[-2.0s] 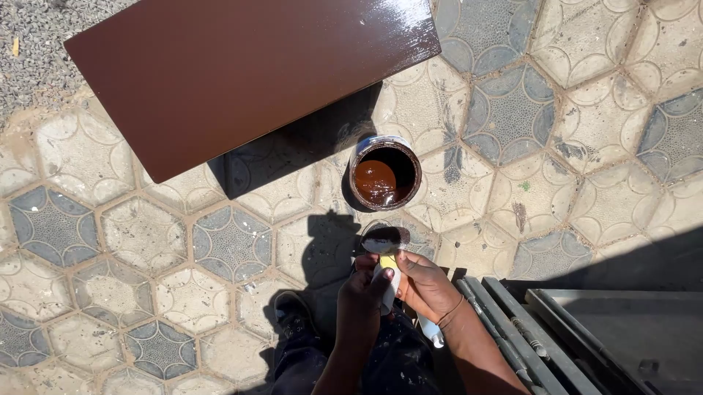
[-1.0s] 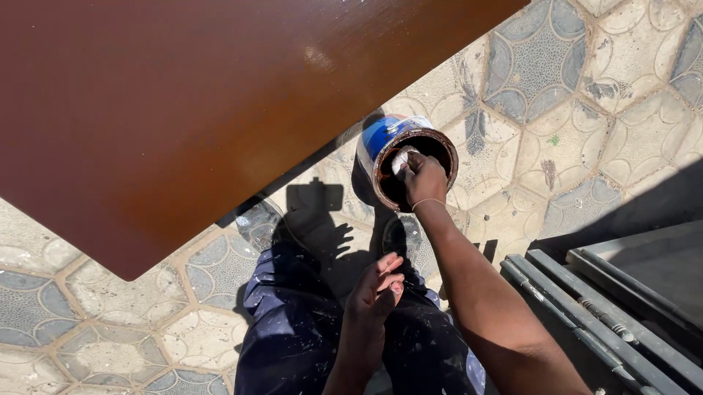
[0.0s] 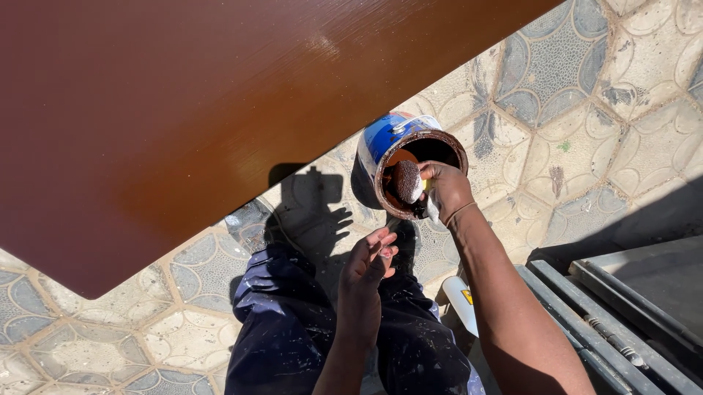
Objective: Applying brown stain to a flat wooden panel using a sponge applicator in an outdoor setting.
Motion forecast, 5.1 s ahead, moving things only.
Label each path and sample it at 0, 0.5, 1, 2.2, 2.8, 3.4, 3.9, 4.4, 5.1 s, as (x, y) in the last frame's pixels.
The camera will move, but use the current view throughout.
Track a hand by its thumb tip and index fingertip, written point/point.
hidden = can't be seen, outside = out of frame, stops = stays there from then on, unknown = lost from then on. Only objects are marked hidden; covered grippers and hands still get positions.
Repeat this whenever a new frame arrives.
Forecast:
cloth-wrapped yellow sponge applicator: (409, 182) (408, 188) (410, 180) (259, 165) outside (126, 261) outside (58, 248) (361, 273)
left hand: (385, 250)/(390, 230) (380, 255)/(388, 233) (375, 250)/(383, 234) (242, 259)/(239, 214) (190, 280)/(196, 242) (223, 273)/(228, 248) (192, 278)/(196, 247) (172, 289)/(181, 253) (258, 312)/(288, 274)
right hand: (423, 175)/(417, 169) (414, 181)/(419, 178) (418, 168)/(418, 171) (259, 178)/(270, 169) outside (238, 267)/(247, 229) outside (53, 264)/(70, 244) (370, 280)/(380, 258)

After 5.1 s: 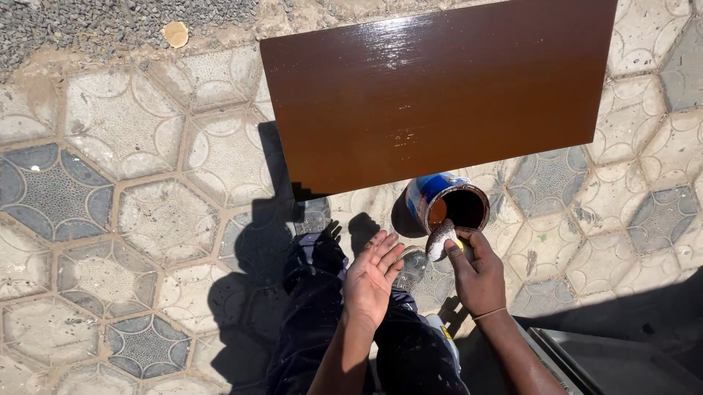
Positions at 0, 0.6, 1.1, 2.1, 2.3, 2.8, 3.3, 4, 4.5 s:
cloth-wrapped yellow sponge applicator: (442, 240) (450, 213) (438, 200) (443, 205) (439, 199) (444, 211) (443, 211) (469, 133) (476, 115)
left hand: (370, 245)/(384, 233) (430, 261)/(434, 256) (438, 250)/(438, 242) (430, 241)/(433, 235) (429, 242)/(433, 236) (429, 239)/(433, 232) (417, 234)/(424, 230) (374, 215)/(371, 186) (382, 220)/(373, 191)
right hand: (450, 243)/(454, 236) (451, 216)/(456, 210) (445, 206)/(447, 200) (448, 202)/(448, 206) (444, 202)/(453, 194) (455, 212)/(457, 209) (448, 207)/(448, 209) (460, 135)/(460, 131) (482, 113)/(491, 112)

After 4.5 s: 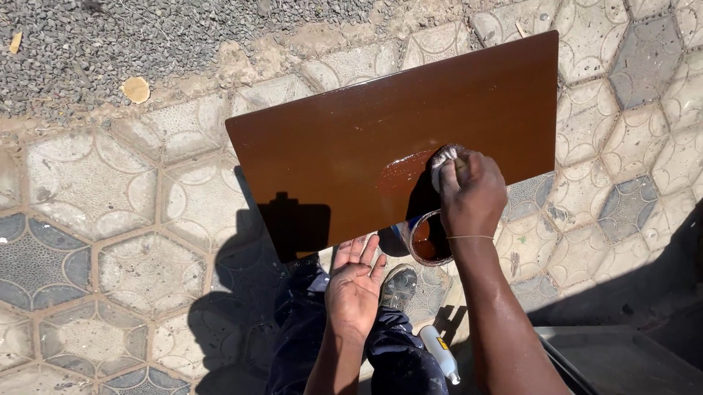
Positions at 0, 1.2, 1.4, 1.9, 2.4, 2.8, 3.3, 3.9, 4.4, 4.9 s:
cloth-wrapped yellow sponge applicator: (445, 163) (320, 194) (541, 137) (217, 209) (565, 101) (365, 142) (347, 267) (422, 221) (420, 222) (420, 237)
left hand: (367, 269)/(356, 241) (360, 275)/(350, 250) (364, 268)/(345, 248) (368, 273)/(349, 238) (360, 269)/(346, 241) (362, 277)/(346, 239) (355, 291)/(350, 268) (414, 291)/(417, 280) (412, 286)/(416, 277) (410, 280)/(414, 273)
right hand: (450, 162)/(458, 159) (318, 212)/(323, 202) (546, 134)/(553, 125) (211, 221)/(219, 213) (580, 106)/(574, 91) (369, 139)/(380, 137) (352, 273)/(356, 263) (428, 228)/(431, 213) (429, 216)/(424, 218) (430, 234)/(428, 234)

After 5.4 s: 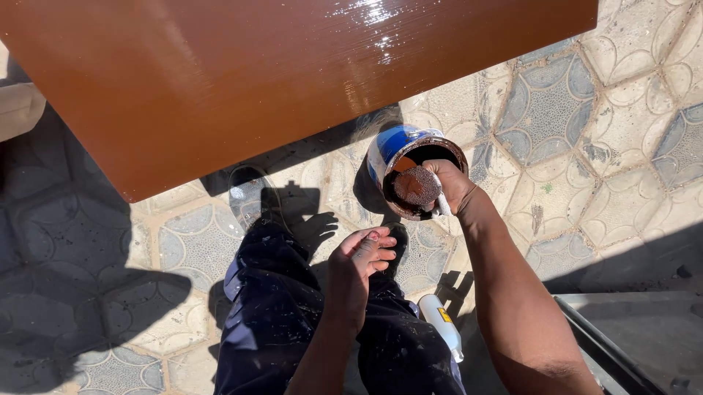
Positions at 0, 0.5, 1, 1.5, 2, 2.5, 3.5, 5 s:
cloth-wrapped yellow sponge applicator: (418, 188) (451, 166) outside outside outside outside outside outside
left hand: (375, 235)/(389, 230) (317, 249)/(344, 265) outside/(11, 91) outside unknown
right hand: (421, 173)/(414, 187) (466, 176)/(450, 171) outside outside outside outside outside outside

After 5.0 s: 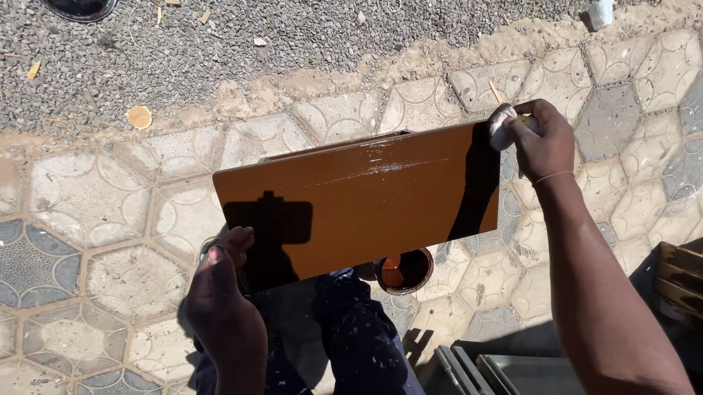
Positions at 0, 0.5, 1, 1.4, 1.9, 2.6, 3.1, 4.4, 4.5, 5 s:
cloth-wrapped yellow sponge applicator: (504, 126) (221, 174) (215, 317) (316, 295) (396, 273) (391, 247) (391, 263) (389, 266) (393, 269) (401, 279)
left hand: (217, 254)/(247, 237) (56, 360)/(105, 318) outside/(71, 364) (244, 346)/(267, 333) (375, 330)/(379, 317) (384, 317)/(381, 305) (381, 313)/(381, 302) (381, 308)/(381, 299) (380, 308)/(380, 298) (367, 312)/(370, 303)
right hand: (513, 125)/(513, 117) (223, 178)/(229, 166) (217, 315)/(226, 302) (322, 301)/(331, 296) (396, 274)/(403, 269) (393, 253)/(400, 244) (400, 266)/(400, 259) (396, 261)/(396, 264) (398, 264)/(394, 267) (405, 271)/(398, 275)

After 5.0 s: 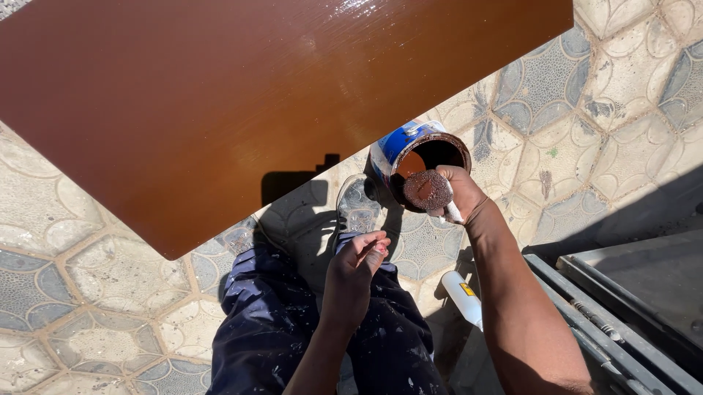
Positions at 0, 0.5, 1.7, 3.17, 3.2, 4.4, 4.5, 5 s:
cloth-wrapped yellow sponge applicator: (429, 191) (378, 196) outside outside outside outside outside outside
left hand: (379, 248)/(384, 234) (198, 328)/(243, 334) outside unknown
right hand: (432, 178)/(424, 187) (390, 202)/(369, 198) outside outside outside outside outside outside

